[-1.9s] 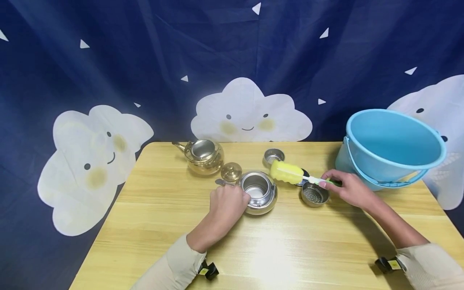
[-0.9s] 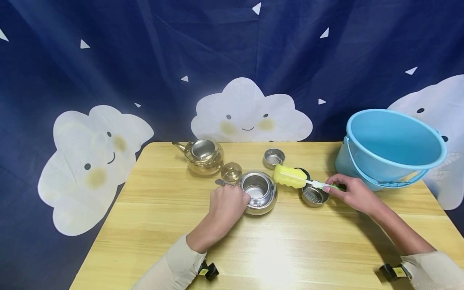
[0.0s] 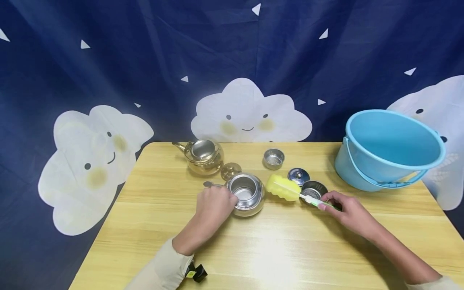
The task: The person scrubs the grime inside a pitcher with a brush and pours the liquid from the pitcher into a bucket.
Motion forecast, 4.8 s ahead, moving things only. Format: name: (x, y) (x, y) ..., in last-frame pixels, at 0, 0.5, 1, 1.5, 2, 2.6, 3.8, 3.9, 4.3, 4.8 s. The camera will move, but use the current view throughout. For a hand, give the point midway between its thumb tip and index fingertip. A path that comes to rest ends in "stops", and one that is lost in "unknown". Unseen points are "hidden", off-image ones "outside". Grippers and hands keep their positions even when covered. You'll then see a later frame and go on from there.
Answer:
silver metal pitcher (teapot): (245, 195) (241, 196) (239, 198) (239, 198) (239, 198) (238, 199) (238, 198) (238, 198) (239, 197) (257, 171)
left hand: (224, 202) (218, 204) (216, 205) (216, 205) (216, 203) (218, 195) (221, 197) (221, 197) (222, 195) (241, 169)
right hand: (320, 206) (315, 212) (312, 211) (310, 210) (310, 209) (272, 197) (254, 195) (254, 196) (257, 194) (275, 172)

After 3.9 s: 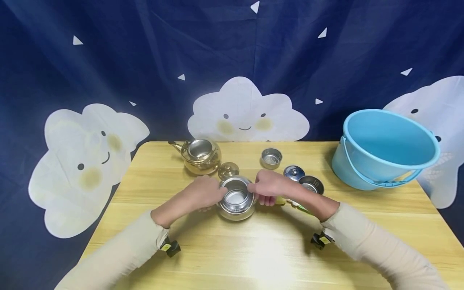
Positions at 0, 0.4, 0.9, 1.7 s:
silver metal pitcher (teapot): (236, 198) (237, 197) (255, 171) (311, 129)
left hand: (219, 197) (220, 195) (239, 169) (290, 128)
right hand: (252, 196) (255, 194) (273, 172) (328, 135)

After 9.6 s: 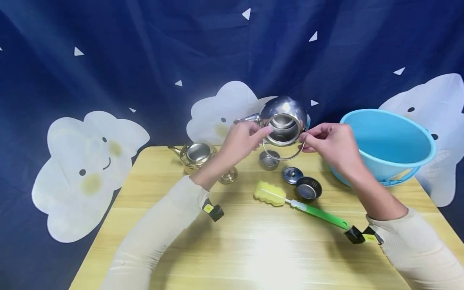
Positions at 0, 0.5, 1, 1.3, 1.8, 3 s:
silver metal pitcher (teapot): (283, 122) (263, 147) (246, 168) (239, 177) (233, 189) (230, 196)
left hand: (266, 134) (245, 154) (225, 170) (219, 179) (216, 189) (215, 190)
right hand: (302, 137) (282, 158) (263, 178) (255, 186) (248, 193) (244, 193)

